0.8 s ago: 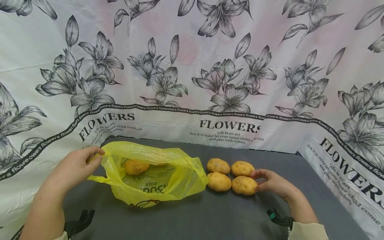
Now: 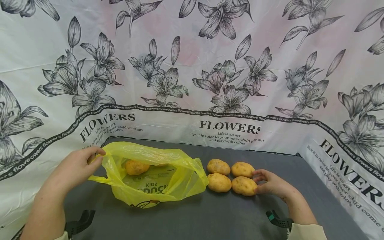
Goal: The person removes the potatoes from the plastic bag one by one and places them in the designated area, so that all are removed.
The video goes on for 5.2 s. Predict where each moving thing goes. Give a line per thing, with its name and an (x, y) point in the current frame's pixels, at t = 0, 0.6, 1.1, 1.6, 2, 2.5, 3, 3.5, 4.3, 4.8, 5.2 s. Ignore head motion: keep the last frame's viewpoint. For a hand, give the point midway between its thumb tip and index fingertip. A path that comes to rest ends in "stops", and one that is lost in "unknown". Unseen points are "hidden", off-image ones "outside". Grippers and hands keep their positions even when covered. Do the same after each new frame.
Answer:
right hand: (255, 181) (256, 171) (245, 162) (232, 164) (216, 165) (190, 171) (174, 171) (168, 171) (167, 165) (167, 168) (165, 165)

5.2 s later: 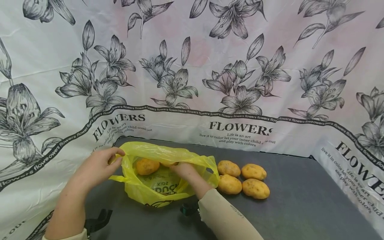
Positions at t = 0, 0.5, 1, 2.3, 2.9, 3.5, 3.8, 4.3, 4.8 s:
yellow potato: (169, 161) (169, 162) (168, 165) (175, 178) (183, 182) (192, 186) (200, 186) (211, 185) (217, 188)
right hand: (175, 166) (175, 165) (176, 169) (184, 177) (194, 180) (205, 184) (212, 184) (224, 184) (229, 188)

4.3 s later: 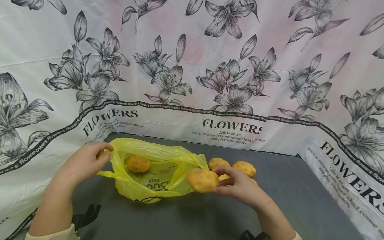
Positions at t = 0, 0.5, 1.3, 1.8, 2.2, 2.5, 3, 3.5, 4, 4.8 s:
yellow potato: (203, 181) (209, 183) (216, 190) (218, 195) (216, 197) stops
right hand: (215, 179) (221, 184) (227, 190) (229, 193) (228, 197) (229, 197) stops

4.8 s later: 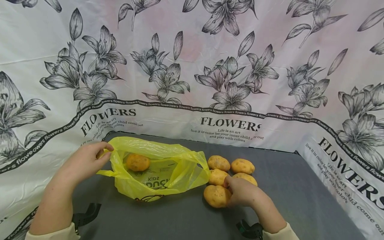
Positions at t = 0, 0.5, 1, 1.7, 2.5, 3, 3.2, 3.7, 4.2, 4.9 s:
right hand: (230, 196) (230, 196) (230, 196) (226, 185) (219, 172) (212, 170) (207, 171) (194, 169) (180, 168) (163, 168)

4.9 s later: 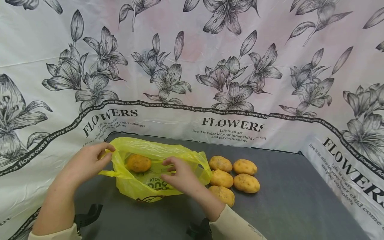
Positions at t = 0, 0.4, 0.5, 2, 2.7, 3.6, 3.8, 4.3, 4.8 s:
right hand: (164, 169) (158, 169) (157, 169) (151, 165) (149, 166) stops

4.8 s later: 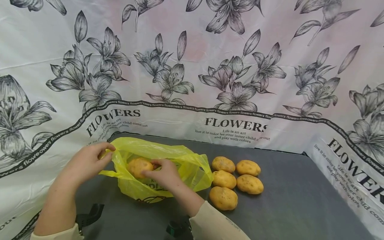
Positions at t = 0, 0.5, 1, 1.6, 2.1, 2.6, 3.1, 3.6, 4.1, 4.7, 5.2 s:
yellow potato: (140, 168) (143, 172) (150, 173) (156, 174) (162, 175) (170, 175) (182, 177) (195, 179) (213, 181) (229, 186) (247, 188)
right hand: (149, 166) (151, 171) (159, 173) (166, 174) (173, 175) (182, 175) (193, 177) (207, 179) (225, 182) (241, 187) (258, 189)

